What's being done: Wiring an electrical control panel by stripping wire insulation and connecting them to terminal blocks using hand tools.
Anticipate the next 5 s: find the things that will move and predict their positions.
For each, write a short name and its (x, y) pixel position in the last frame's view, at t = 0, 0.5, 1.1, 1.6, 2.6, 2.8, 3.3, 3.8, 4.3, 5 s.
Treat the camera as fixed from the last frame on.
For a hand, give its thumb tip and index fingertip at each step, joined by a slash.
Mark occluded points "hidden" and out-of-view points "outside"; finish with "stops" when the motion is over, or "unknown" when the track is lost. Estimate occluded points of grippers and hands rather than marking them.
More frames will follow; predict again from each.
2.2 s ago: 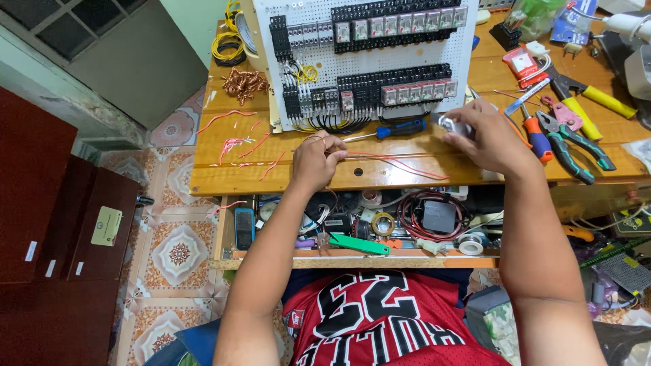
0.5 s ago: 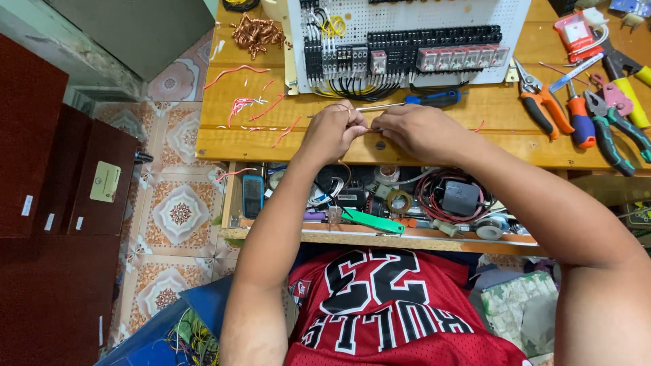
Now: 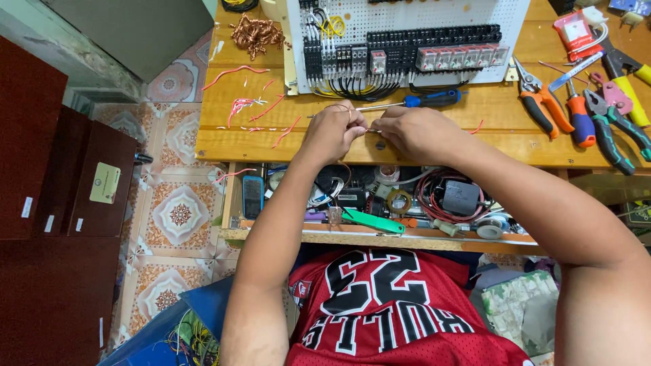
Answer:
silver utility knife: hidden (453, 135) (450, 136) (459, 135) (475, 125) (484, 132) (496, 133) stops
red insulated wire: (369, 130) (367, 129) (368, 129) (371, 131) (463, 157) (526, 210) (584, 296) (632, 296) outside (639, 257)
left hand: (364, 131)/(362, 130) (364, 129)/(363, 129) (362, 125)/(361, 129) (365, 126)/(365, 130) (441, 148)/(441, 136) (504, 200)/(495, 188) (643, 296)/(639, 277) (638, 288)/(605, 280) outside (573, 225)/(552, 229)
right hand: (381, 136)/(384, 136) (385, 144)/(385, 142) (390, 137)/(379, 135) (398, 140)/(385, 133) (449, 133)/(447, 117) (467, 146)/(467, 128) (580, 268)/(581, 243) outside outside outside

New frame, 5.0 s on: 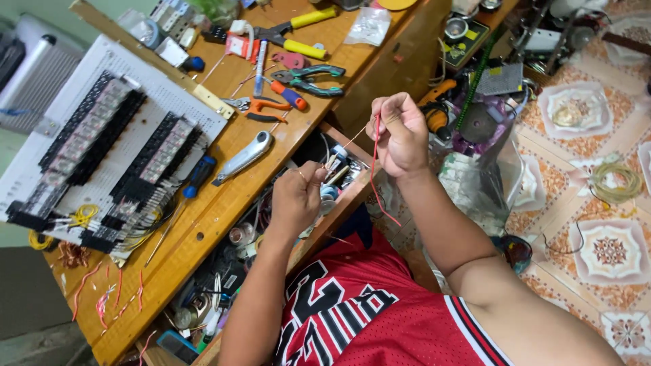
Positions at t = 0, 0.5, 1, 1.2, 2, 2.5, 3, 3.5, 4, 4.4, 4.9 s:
red insulated wire: (375, 147) (376, 125) (356, 120) (317, 245) outside outside outside outside (162, 335) (206, 309) (250, 248)
thin copper strand: hidden hidden hidden hidden (199, 212) (212, 207) (223, 202) stops
left hand: (323, 171)/(323, 182) (303, 204)/(303, 219) (338, 221)/(326, 234) (327, 257)/(335, 255) outside outside outside outside (167, 331)/(180, 332) (191, 297)/(197, 299) (263, 245)/(249, 248)
right hand: (385, 101)/(387, 108) (375, 71)/(383, 75) (362, 68)/(366, 54) outside/(436, 12) (143, 252)/(137, 248) outside outside (148, 340)/(142, 338) (156, 347)/(148, 343) (191, 304)/(174, 293) (245, 230)/(230, 217)

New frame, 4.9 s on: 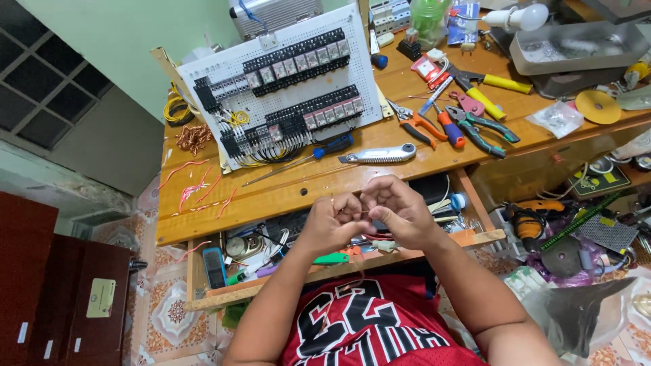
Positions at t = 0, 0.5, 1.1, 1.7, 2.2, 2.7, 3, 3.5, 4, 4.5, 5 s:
green and black pliers: (478, 127) (478, 127) (478, 127) (472, 117) (456, 116) (437, 115) (287, 199) (253, 221) (236, 221) (198, 222) (190, 229)
red insulated wire: (363, 224) (362, 219) (301, 223) (241, 231) (236, 239) (221, 217) (221, 224) (223, 239) (220, 233) (195, 222) (187, 236)
left hand: (373, 229)/(359, 224) (380, 210)/(372, 204) (296, 201)/(299, 199) (231, 223)/(234, 232) (215, 223)/(227, 232) (209, 226)/(223, 218) (220, 232)/(225, 218) (234, 227)/(237, 223) (231, 218)/(224, 234) (205, 219)/(201, 241) (196, 226)/(209, 231)
right hand: (373, 207)/(367, 189) (374, 195)/(373, 189) (389, 142)/(392, 130) (465, 149)/(482, 123) unknown

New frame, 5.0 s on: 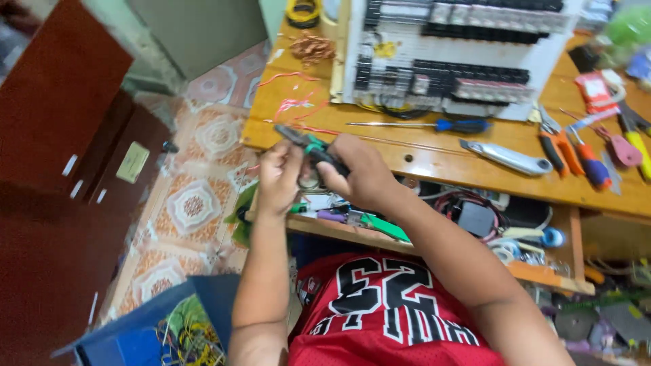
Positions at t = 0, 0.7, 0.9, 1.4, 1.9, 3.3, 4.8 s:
green and black pliers: (314, 150) (375, 159) (371, 161) (359, 159) (358, 153) (347, 104) (323, 187)
red insulated wire: (285, 153) (281, 127) (281, 125) (310, 137) (302, 139) (294, 118) (276, 164)
left hand: (298, 147)/(305, 156) (319, 146)/(326, 147) (317, 149)/(320, 148) (321, 151)/(331, 151) (339, 165)/(325, 168) (295, 122)/(301, 132) (300, 207)/(284, 221)
right hand: (320, 166)/(331, 160) (368, 178)/(378, 176) (366, 178)/(375, 178) (368, 177)/(376, 171) (365, 172)/(379, 160) (350, 131)/(365, 119) (328, 203)/(326, 196)

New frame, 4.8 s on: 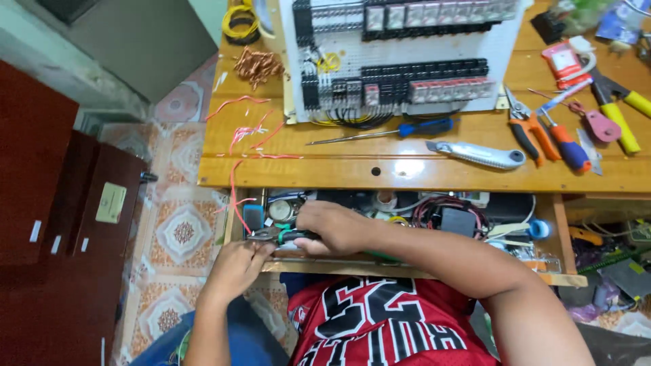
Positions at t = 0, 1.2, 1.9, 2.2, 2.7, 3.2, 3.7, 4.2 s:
green and black pliers: (285, 235) (417, 171) (409, 154) (402, 161) (384, 163) (381, 151) (340, 133) (310, 142)
red insulated wire: (238, 208) (375, 152) (381, 139) (368, 140) (349, 143) (355, 138) (315, 147) (283, 157)
left hand: (273, 246)/(261, 261) (374, 171)/(373, 158) (372, 147)/(384, 145) (360, 152)/(372, 150) (377, 169)/(349, 168) (385, 149)/(347, 173) (306, 143)/(305, 145) (273, 174)/(295, 184)
right hand: (297, 244)/(296, 233) (418, 195)/(433, 182) (422, 170)/(425, 175) (412, 178)/(420, 179) (387, 179)/(402, 174) (387, 166)/(394, 176) (351, 149)/(356, 159) (322, 154)/(332, 162)

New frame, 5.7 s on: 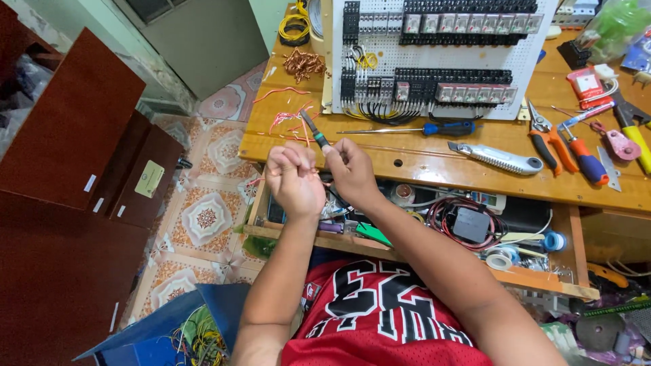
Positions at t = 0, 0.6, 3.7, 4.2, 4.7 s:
green and black pliers: (319, 138) (288, 102) hidden hidden hidden
red insulated wire: (306, 137) (285, 126) (187, 303) (213, 307) (209, 308)
left hand: (274, 155)/(295, 167) (271, 183)/(300, 194) (160, 298)/(182, 304) (178, 297)/(198, 301) (178, 291)/(199, 297)
right hand: (326, 150)/(328, 162) (297, 118)/(300, 129) (246, 67)/(261, 77) unknown

